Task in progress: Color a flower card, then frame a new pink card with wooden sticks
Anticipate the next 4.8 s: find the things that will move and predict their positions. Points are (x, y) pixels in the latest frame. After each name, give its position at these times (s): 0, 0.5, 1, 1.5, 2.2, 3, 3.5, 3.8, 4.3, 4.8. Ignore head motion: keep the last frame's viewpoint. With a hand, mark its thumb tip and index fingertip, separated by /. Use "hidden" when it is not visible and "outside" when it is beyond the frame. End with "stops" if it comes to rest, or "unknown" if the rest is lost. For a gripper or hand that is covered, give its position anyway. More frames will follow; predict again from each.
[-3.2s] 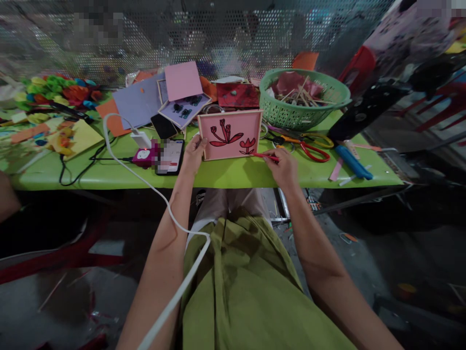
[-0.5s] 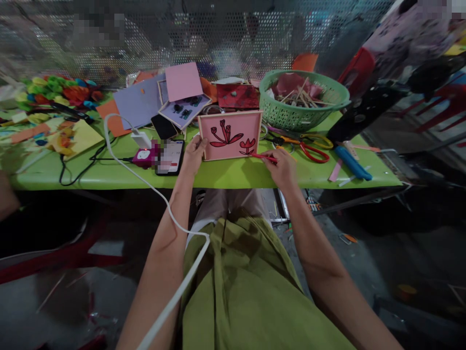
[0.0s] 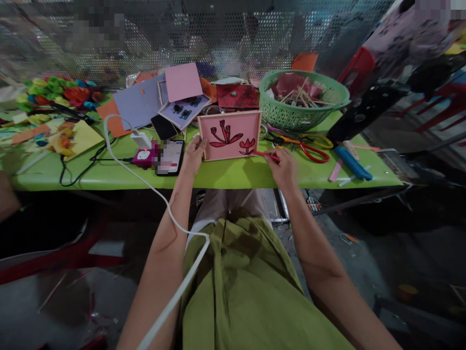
right hand: (265, 157)/(263, 157) (265, 157)/(262, 158) (257, 160)/(254, 160) stops

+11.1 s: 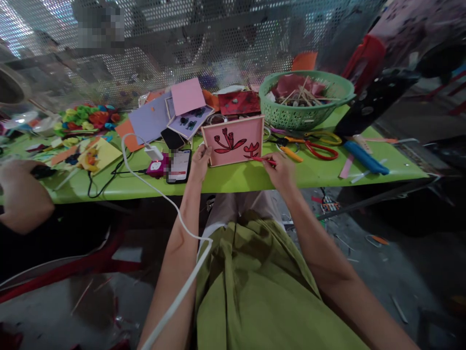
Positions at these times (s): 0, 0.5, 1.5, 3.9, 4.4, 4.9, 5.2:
red marker: (265, 160) (265, 160) (267, 161) (287, 144) stops
left hand: (213, 143)/(209, 155) (214, 144)/(209, 155) (214, 144)/(209, 156) (206, 143)/(206, 139) (205, 142)/(206, 139) (209, 145)/(208, 147) (212, 146)/(209, 148)
right hand: (263, 161)/(261, 163) (262, 161)/(260, 162) (263, 161)/(262, 162) (288, 144)/(284, 147) (287, 146)/(284, 147) stops

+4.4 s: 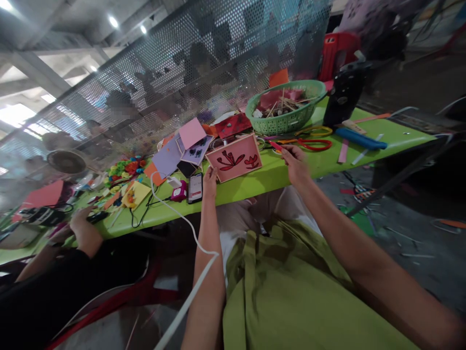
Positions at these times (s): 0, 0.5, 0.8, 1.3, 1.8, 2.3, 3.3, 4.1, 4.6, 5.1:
red marker: (280, 148) (281, 149) (280, 149) (277, 155) (272, 160) (274, 158) (274, 157) (275, 158) (250, 173) (249, 175)
left hand: (213, 163)/(213, 161) (216, 165)/(216, 167) (219, 165)/(217, 167) (219, 164)/(218, 170) (220, 166)/(218, 169) (220, 164)/(219, 170) (219, 165)/(218, 170) (217, 170)/(217, 174) (231, 169)/(235, 173) (233, 169)/(233, 179)
right hand: (280, 149)/(279, 150) (280, 149)/(279, 150) (279, 150)/(279, 151) (274, 154)/(275, 155) (267, 161)/(267, 161) (270, 159)/(271, 159) (273, 159)/(272, 160) (273, 159)/(272, 159) (253, 173)/(252, 174) (253, 174)/(252, 176)

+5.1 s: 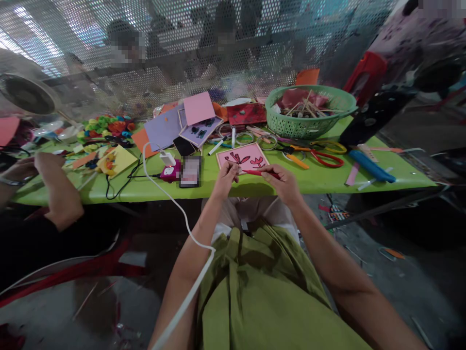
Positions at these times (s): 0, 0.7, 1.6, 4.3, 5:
pink flower card with wooden frame: (243, 159) (243, 159) (243, 160) (252, 105) (252, 105)
red marker: (255, 172) (256, 175) (307, 153) (310, 161) (310, 161)
plain pink card: (199, 108) (199, 108) (199, 108) (197, 103) (213, 86)
left hand: (239, 161)/(235, 172) (246, 164)/(246, 172) (223, 152)/(224, 148) (205, 118)/(207, 115) (211, 101)/(213, 96)
right hand: (260, 173)/(257, 174) (257, 176)/(254, 176) (307, 155)/(304, 155) (318, 168)/(315, 166) (316, 164)/(315, 167)

